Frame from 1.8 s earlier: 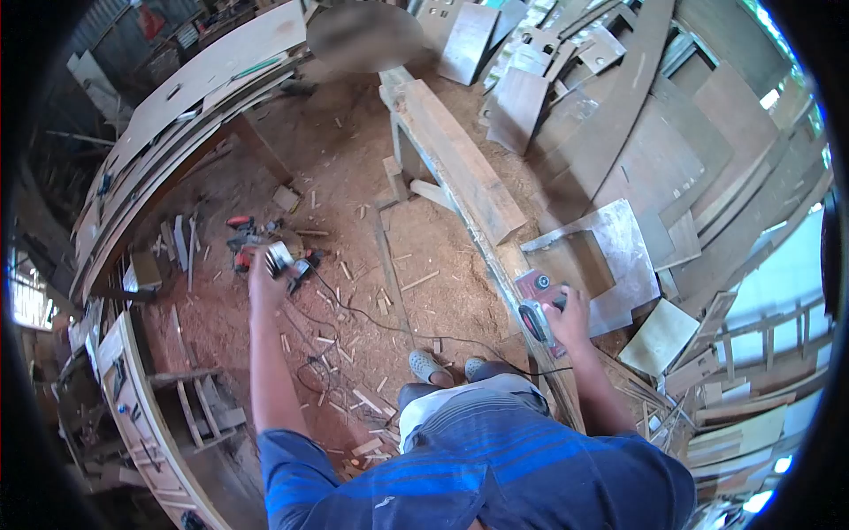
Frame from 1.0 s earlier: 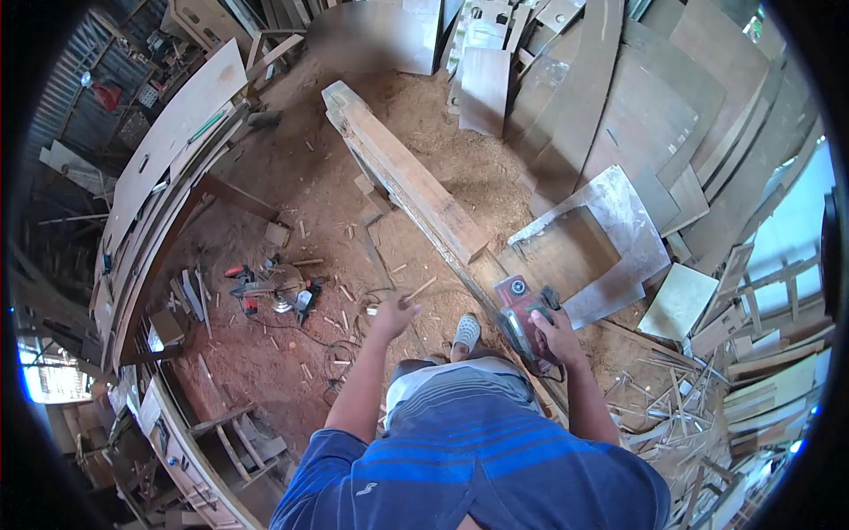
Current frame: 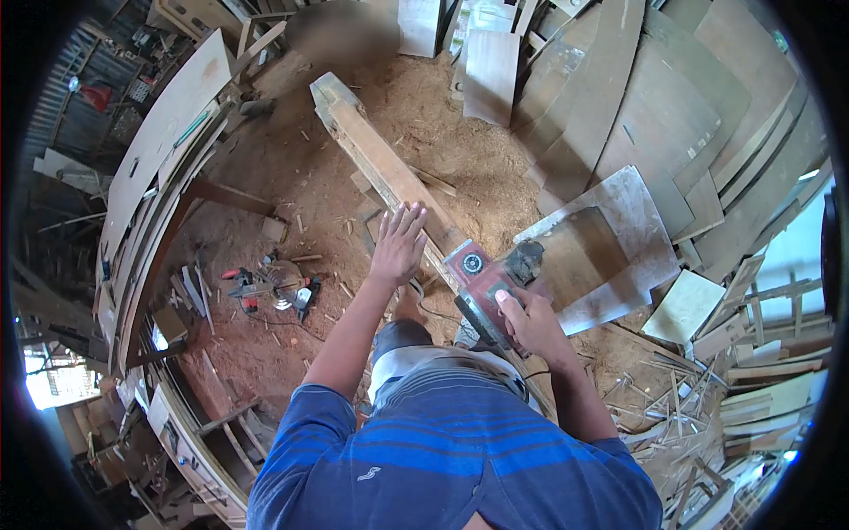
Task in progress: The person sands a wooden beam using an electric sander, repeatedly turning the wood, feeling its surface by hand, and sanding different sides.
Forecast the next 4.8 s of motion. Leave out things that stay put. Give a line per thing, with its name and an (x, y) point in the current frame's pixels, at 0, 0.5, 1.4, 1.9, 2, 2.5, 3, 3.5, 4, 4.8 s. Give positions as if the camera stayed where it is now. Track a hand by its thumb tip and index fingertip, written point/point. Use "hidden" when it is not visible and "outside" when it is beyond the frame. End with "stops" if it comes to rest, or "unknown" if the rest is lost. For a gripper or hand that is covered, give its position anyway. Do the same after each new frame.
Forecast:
red electric planer/sander: (488, 291) (459, 255) (385, 181) (343, 130) (337, 121) (317, 98) (308, 84) (482, 260) (496, 307) (455, 251)
left hand: (424, 238)/(422, 210) (372, 261)/(368, 249) (345, 297)/(342, 298) (329, 282)/(328, 287) (325, 271)/(325, 275) (312, 256)/(312, 262) (309, 231)/(310, 235) (410, 207)/(388, 171) (433, 212)/(401, 172) (421, 201)/(399, 169)
right hand: (502, 294)/(503, 312) (472, 255)/(477, 281) (392, 163)/(401, 191) (348, 106)/(357, 132) (340, 98)/(348, 122) (319, 76)/(325, 97) (304, 72)/(315, 81) (488, 287)/(500, 282) (502, 334)/(511, 322) (458, 262)/(469, 252)

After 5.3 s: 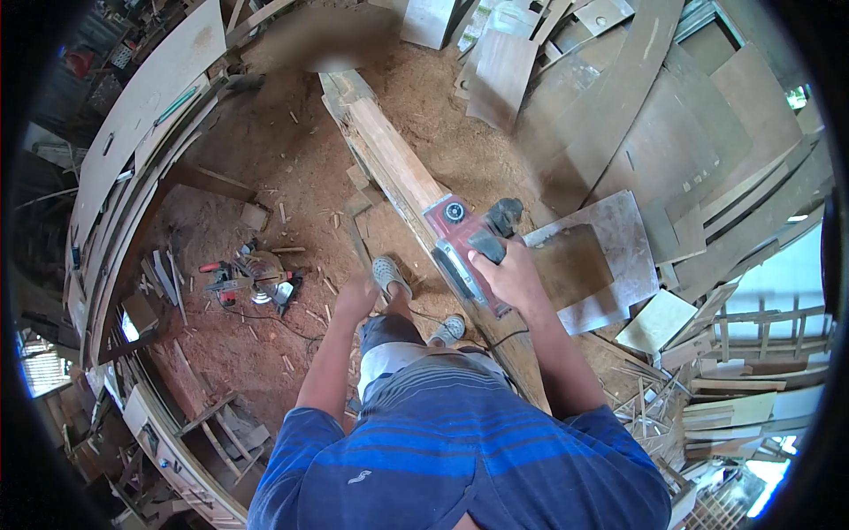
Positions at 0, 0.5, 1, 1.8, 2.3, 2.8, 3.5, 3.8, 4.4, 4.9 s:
red electric planer/sander: (470, 249) (428, 194) (389, 148) (358, 107) (350, 87) (523, 256) (546, 376) (544, 383) (541, 374) (541, 375)
short light-brown wooden beam: (422, 192) (422, 192) (422, 192) (422, 192) (422, 192) (410, 184) (403, 227) (348, 195) (376, 185) (376, 183)
left hand: (380, 286)/(369, 274) (345, 336)/(337, 336) (338, 308)/(332, 306) (328, 296)/(322, 297) (332, 289)/(327, 289) (452, 240)/(414, 220) (419, 284)/(398, 260) (282, 220)/(329, 202) (296, 209)/(331, 201) (294, 206)/(330, 194)
right hand: (474, 254)/(478, 249) (429, 186)/(437, 187) (383, 131)/(394, 140) (347, 87)/(362, 99) (333, 66)/(358, 77) (542, 292)/(538, 286) (551, 372)/(556, 367) (548, 372)/(554, 366) (548, 361)/(557, 359) (547, 363)/(554, 361)

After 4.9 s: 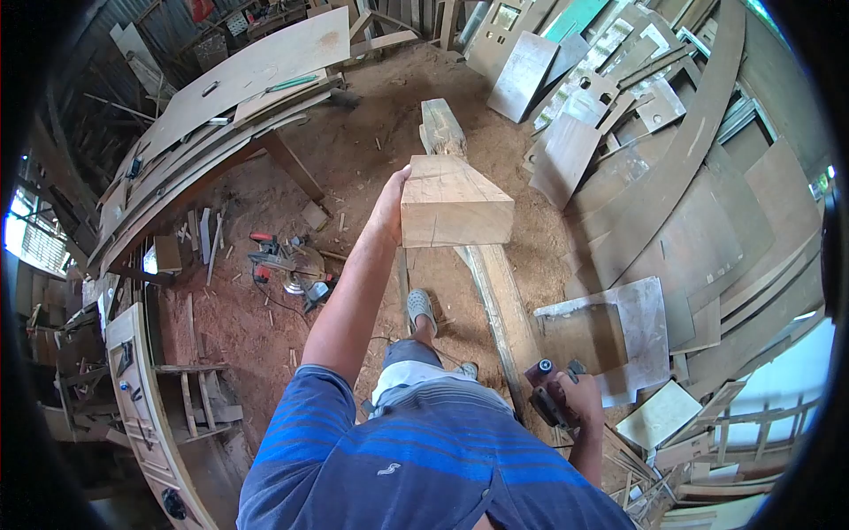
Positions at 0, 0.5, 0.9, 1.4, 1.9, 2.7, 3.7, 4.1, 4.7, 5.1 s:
red electric planer/sander: (554, 392) (552, 391) (554, 387) (536, 354) (501, 278) (467, 196) (483, 223) (476, 195) (522, 301) (486, 218)
short light-brown wooden beam: (454, 197) (465, 240) (469, 254) (476, 242) (469, 224) (472, 237) stops
left hand: (410, 166)/(435, 171) (445, 229)/(461, 239) (470, 292)/(452, 276) (473, 268)/(459, 261) (458, 265)/(461, 258) stops
right hand: (563, 377)/(568, 384) (564, 376)/(568, 383) (561, 377)/(566, 384) (548, 363)/(548, 362) (511, 274)/(509, 290) (470, 171)/(474, 194) (492, 203)/(495, 220) (482, 169)/(486, 190) (536, 304)/(535, 322) (495, 200)/(497, 218)

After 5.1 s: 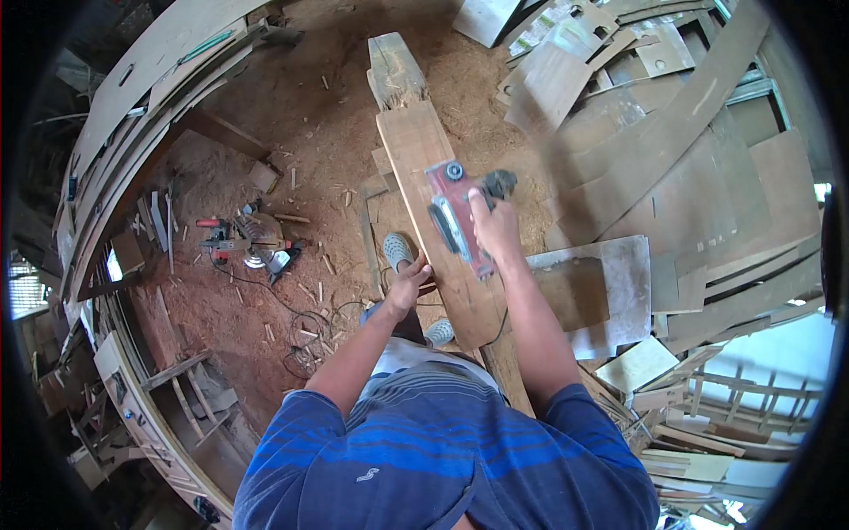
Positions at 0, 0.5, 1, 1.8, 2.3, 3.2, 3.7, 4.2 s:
red electric planer/sander: (460, 216) (456, 214) (482, 305) (445, 218) (471, 319) (382, 116) (433, 228) (478, 305)
short light-brown wooden beam: (444, 225) (442, 224) (440, 215) (439, 225) (438, 218) (436, 210) (440, 221) (439, 212)
left hand: (426, 267)/(424, 251) (419, 261)/(424, 252) (415, 259)/(428, 255) (409, 259)/(423, 253) (403, 258)/(423, 259) (407, 256)/(425, 258) (403, 260)/(425, 261) (411, 263)/(430, 260)
right hand: (473, 193)/(475, 212) (465, 188)/(465, 212) (495, 311)/(494, 308) (450, 191)/(453, 215) (481, 330)/(483, 320) (379, 75)/(397, 102) (439, 213)/(447, 218) (492, 313)/(492, 302)

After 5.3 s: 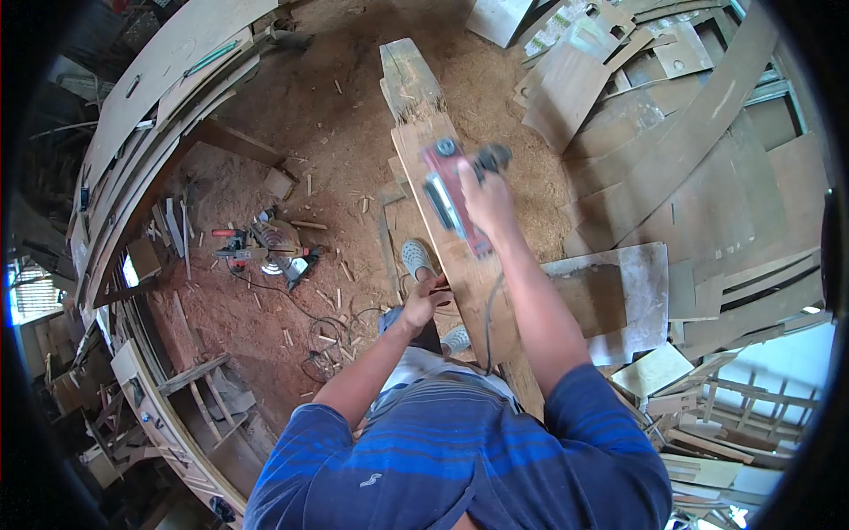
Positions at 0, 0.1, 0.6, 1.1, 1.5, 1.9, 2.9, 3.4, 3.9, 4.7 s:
red electric planer/sander: (456, 195) (479, 235) (473, 206) (434, 121) (489, 247) (539, 381) (580, 416) (592, 421) (593, 411) (587, 410)
short light-brown wooden beam: (462, 241) (460, 242) (462, 234) (462, 231) (465, 242) (470, 253) (483, 341) (489, 307) (475, 328) (477, 335)
left hand: (452, 294)/(458, 277) (454, 298)/(454, 278) (462, 300)/(450, 275) (461, 299)/(452, 278) (459, 299)/(456, 277) (480, 333)/(472, 310) (394, 365)/(449, 337) (466, 360)/(479, 338) (391, 345)/(443, 314) (394, 346)/(443, 319)
right hand: (462, 166)/(471, 186) (490, 221)/(488, 229) (484, 182)/(487, 203) (434, 80)/(441, 114) (501, 226)/(503, 247) (551, 389)/(548, 375) (598, 429)/(581, 430) (594, 444)/(595, 434) (597, 429)/(597, 424) (591, 427)/(591, 421)

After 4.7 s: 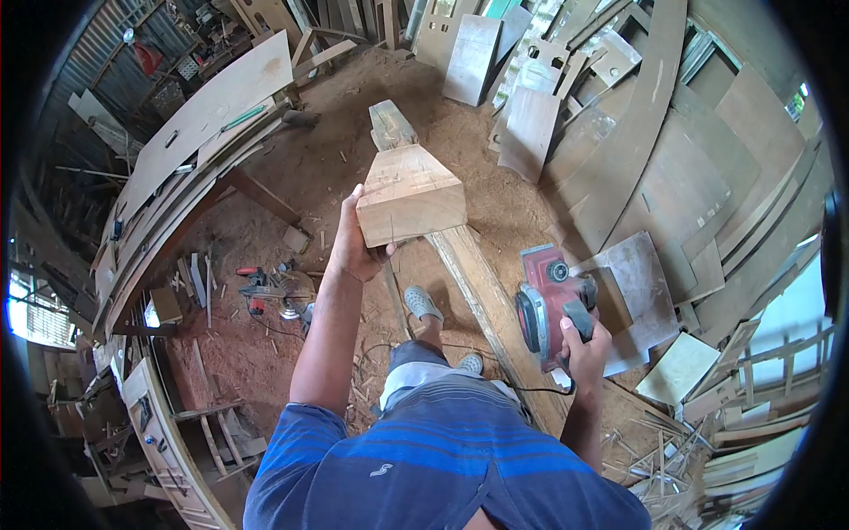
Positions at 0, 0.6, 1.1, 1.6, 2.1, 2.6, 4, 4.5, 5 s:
red electric planer/sander: (554, 305) (557, 313) (521, 313) (481, 269) (448, 207) (416, 160) (418, 179) (478, 280) (434, 206)
short light-brown wooden beam: (410, 192) (433, 212) (443, 235) (437, 230) (439, 231) (441, 239) (441, 238) (435, 229) (437, 229)
left hand: (355, 182)/(391, 191) (393, 222)/(422, 226) (464, 309)/(471, 310) (464, 313)/(467, 311) (463, 316)/(466, 314) (463, 315)/(467, 313) (450, 315)/(459, 313) (449, 317)/(460, 311) (456, 308)/(463, 308)
right hand: (565, 321)/(566, 322) (568, 330)/(569, 330) (530, 322)/(536, 322) (486, 269)/(493, 273) (450, 200)/(457, 203) (409, 143)/(420, 158) (413, 163)/(420, 173) (483, 288)/(488, 283) (435, 198)/(442, 203)

